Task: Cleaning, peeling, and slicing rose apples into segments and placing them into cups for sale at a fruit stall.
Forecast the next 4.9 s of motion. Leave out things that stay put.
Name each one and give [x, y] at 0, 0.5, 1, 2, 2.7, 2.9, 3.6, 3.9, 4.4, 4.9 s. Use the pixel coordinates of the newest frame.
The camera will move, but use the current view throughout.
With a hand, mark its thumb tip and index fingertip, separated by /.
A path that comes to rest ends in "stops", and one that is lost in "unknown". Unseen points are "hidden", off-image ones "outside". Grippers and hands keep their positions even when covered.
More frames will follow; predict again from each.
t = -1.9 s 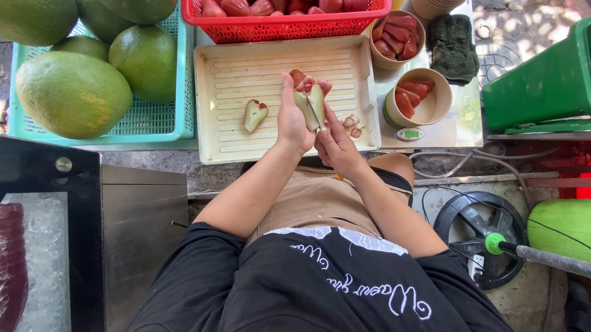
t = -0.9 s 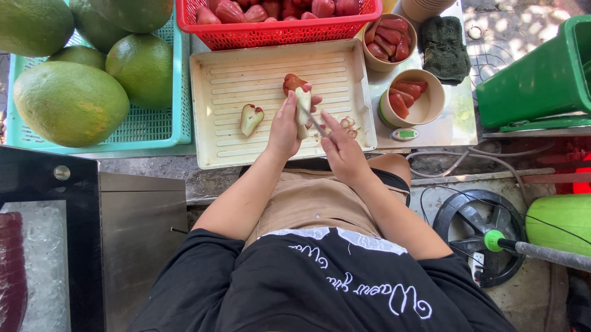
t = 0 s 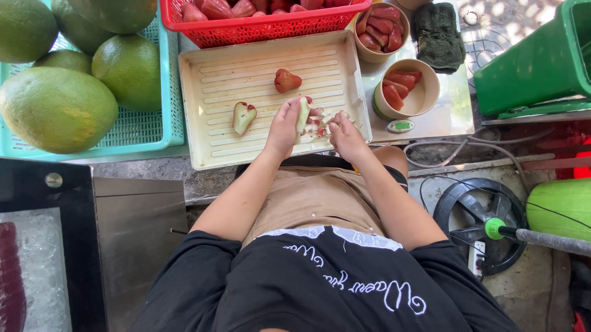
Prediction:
yellow-handled paring knife: [334, 136] [381, 107] [431, 76] [319, 134] [331, 128] [341, 137] [455, 74] [433, 81] [399, 95] [311, 150]
rose apple half: [303, 114] [322, 123] [328, 125] [303, 114] [294, 117] [294, 108] [430, 94] [426, 99] [421, 102] [414, 107]
rose apple half: [243, 117] [243, 117] [243, 117] [243, 117] [243, 117] [243, 117] [243, 117] [243, 117] [245, 115] [279, 105]
left hand: [297, 101]/[308, 101] [336, 127]/[326, 103] [337, 125]/[334, 113] [296, 97]/[309, 91] [286, 101]/[298, 97] [306, 109]/[299, 85] [331, 127]/[309, 79] [330, 126]/[318, 84] [255, 124]/[233, 102] [249, 80]/[285, 82]
right hand: [328, 125]/[327, 126] [398, 92]/[411, 81] [420, 91]/[431, 79] [321, 140]/[314, 113] [331, 118]/[319, 110] [336, 125]/[331, 120] [431, 87]/[442, 75] [421, 95]/[434, 86] [388, 107]/[395, 101] [314, 149]/[305, 123]

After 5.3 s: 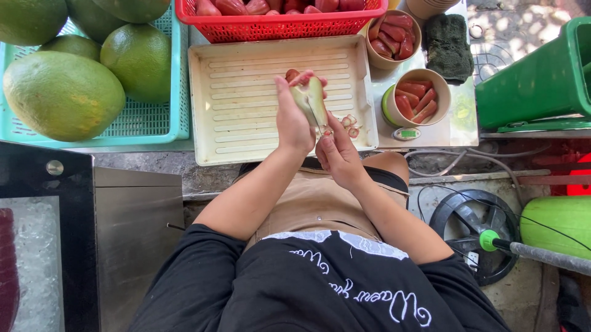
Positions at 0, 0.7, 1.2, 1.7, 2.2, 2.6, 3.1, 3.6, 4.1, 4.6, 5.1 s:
yellow-handled paring knife: [319, 130] [325, 129] [325, 134] [330, 144] [329, 134] [325, 115] [346, 140] [328, 119] [346, 131] [335, 133] [335, 133]
rose apple half: [310, 101] [320, 113] [329, 113] [299, 106] [319, 114] [316, 120] [313, 122] [315, 125] [311, 128] [312, 129] [310, 117]
left hand: [275, 80]/[310, 75] [293, 88]/[329, 90] [308, 111]/[328, 94] [286, 87]/[304, 87] [308, 94]/[326, 101] [308, 98]/[323, 100] [311, 102]/[324, 112] [313, 105]/[323, 114] [314, 108]/[323, 118] [317, 114]/[322, 118] [325, 123]/[320, 95]
right hand: [325, 138]/[323, 111] [322, 128]/[330, 93] [334, 125]/[319, 124] [331, 136]/[314, 123] [331, 141]/[331, 112] [329, 125]/[328, 106] [343, 129]/[340, 114] [330, 129]/[326, 110] [346, 121]/[345, 107] [336, 129]/[326, 110] [336, 130]/[325, 109]

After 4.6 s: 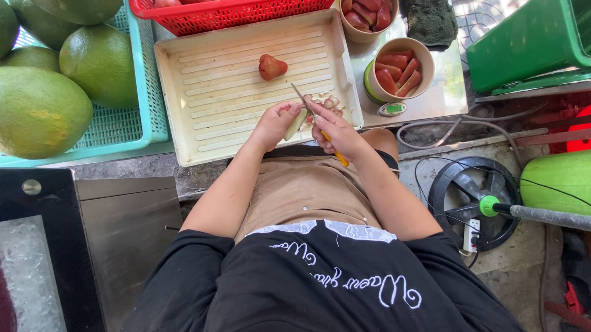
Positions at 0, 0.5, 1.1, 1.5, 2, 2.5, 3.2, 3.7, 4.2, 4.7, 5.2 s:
yellow-handled paring knife: [318, 124] [318, 125] [333, 101] [336, 114] [444, 66] [395, 83] [311, 113] [338, 110] [385, 95] [430, 80] [432, 69]
rose apple half: [295, 123] [290, 111] [308, 115] [325, 116] [294, 107] [302, 111] [297, 117] [288, 106] [366, 96] [427, 90] [428, 89]
left hand: [299, 107]/[304, 110] [306, 116]/[298, 87] [316, 128]/[310, 98] [322, 132]/[319, 100] [299, 107]/[289, 87] [281, 97]/[292, 91] [287, 98]/[302, 92] [285, 98]/[291, 78] [330, 135]/[314, 77] [325, 130]/[323, 91] [297, 106]/[295, 79]
right hand: [318, 120]/[307, 101] [318, 121]/[305, 101] [322, 111]/[320, 117] [318, 116]/[315, 113] [418, 72]/[424, 61] [407, 65]/[402, 48] [310, 120]/[302, 100] [341, 122]/[326, 104] [361, 102]/[364, 88] [420, 91]/[428, 85] [423, 91]/[433, 81]

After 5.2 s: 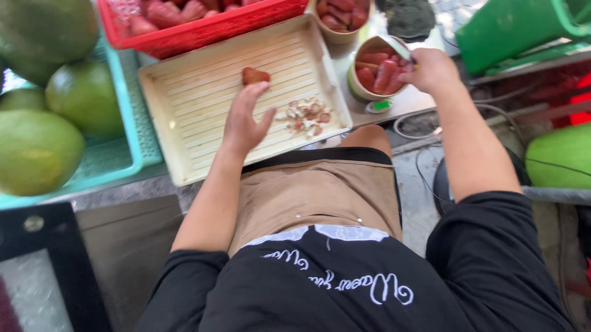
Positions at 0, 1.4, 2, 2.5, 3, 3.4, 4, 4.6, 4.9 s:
yellow-handled paring knife: [406, 55] [320, 132] [304, 142] [290, 138] [277, 134] [271, 131] [279, 121] [304, 125] [292, 134]
red rose apple: [254, 77] [282, 114] [280, 119] [284, 118] [277, 125] [272, 129] [281, 126] [292, 106] [274, 118]
left hand: [274, 111]/[267, 85] [297, 127]/[279, 93] [292, 133]/[269, 93] [277, 117]/[261, 87] [265, 121]/[274, 95] [277, 127]/[282, 105] [280, 128]/[278, 108] [249, 99]/[251, 98] [247, 82]/[280, 85]
right hand: [401, 79]/[410, 67] [324, 129]/[310, 106] [305, 138]/[292, 116] [296, 137]/[293, 108] [291, 152]/[285, 113] [288, 149]/[282, 111] [293, 138]/[285, 111] [304, 117]/[307, 134] [292, 128]/[286, 137]

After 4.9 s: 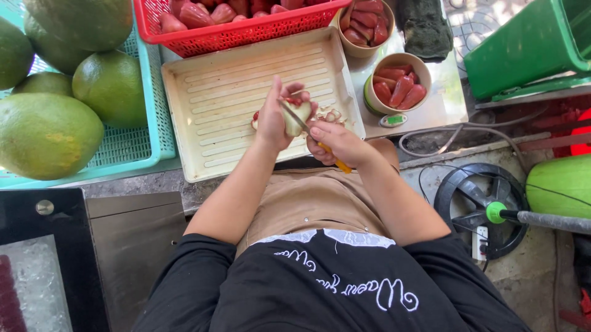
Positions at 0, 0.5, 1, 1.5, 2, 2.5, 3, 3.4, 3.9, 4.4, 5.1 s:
yellow-handled paring knife: [311, 134] [299, 138] [296, 132] [306, 129] [309, 137] [304, 132] [300, 109] [330, 136] [338, 116] [406, 91] [319, 130]
red rose apple: [295, 116] [279, 104] [287, 115] [301, 115] [301, 118] [290, 110] [292, 120] [285, 114] [317, 120] [299, 123] [292, 111]
left hand: [273, 80]/[304, 86] [240, 84]/[271, 77] [253, 95]/[283, 88] [280, 107]/[295, 97] [294, 116]/[297, 98] [279, 105]/[293, 92] [284, 109]/[297, 101] [279, 105]/[291, 96] [322, 136]/[319, 103] [309, 120]/[311, 103] [280, 97]/[296, 88]
right hand: [312, 128]/[305, 137] [305, 146]/[299, 120] [298, 139]/[300, 110] [306, 131]/[312, 100] [319, 130]/[301, 130] [307, 143]/[304, 111] [305, 123]/[300, 102] [323, 128]/[324, 102] [320, 121]/[319, 118] [382, 66]/[393, 64] [314, 132]/[314, 103]

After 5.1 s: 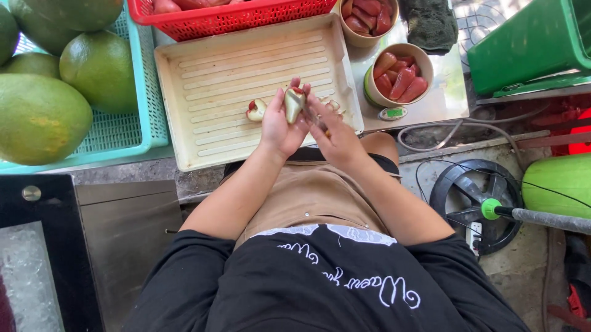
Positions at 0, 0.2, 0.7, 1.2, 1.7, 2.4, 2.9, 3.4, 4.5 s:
yellow-handled paring knife: [320, 124] [304, 122] [313, 106] [325, 103] [420, 92] [397, 63] [388, 64] [400, 68] [316, 148]
red rose apple: [294, 104] [292, 105] [283, 106] [306, 104] [396, 84] [386, 79] [380, 84] stops
rose apple half: [257, 110] [257, 110] [257, 110] [257, 110] [257, 110] [257, 110] [257, 110] [262, 112] [279, 103]
left hand: [281, 89]/[298, 80] [279, 90]/[296, 82] [270, 93]/[284, 85] [290, 94]/[297, 90] [283, 98]/[293, 98] [275, 95]/[281, 93] [281, 98]/[288, 97] [274, 106]/[252, 82] [244, 58]/[297, 87]
right hand: [315, 126]/[317, 97] [308, 129]/[301, 102] [315, 112]/[306, 92] [304, 118]/[314, 95] [399, 61]/[397, 64] [379, 77]/[394, 77] [372, 83]/[380, 77] [383, 79]/[389, 76] [322, 143]/[307, 113]

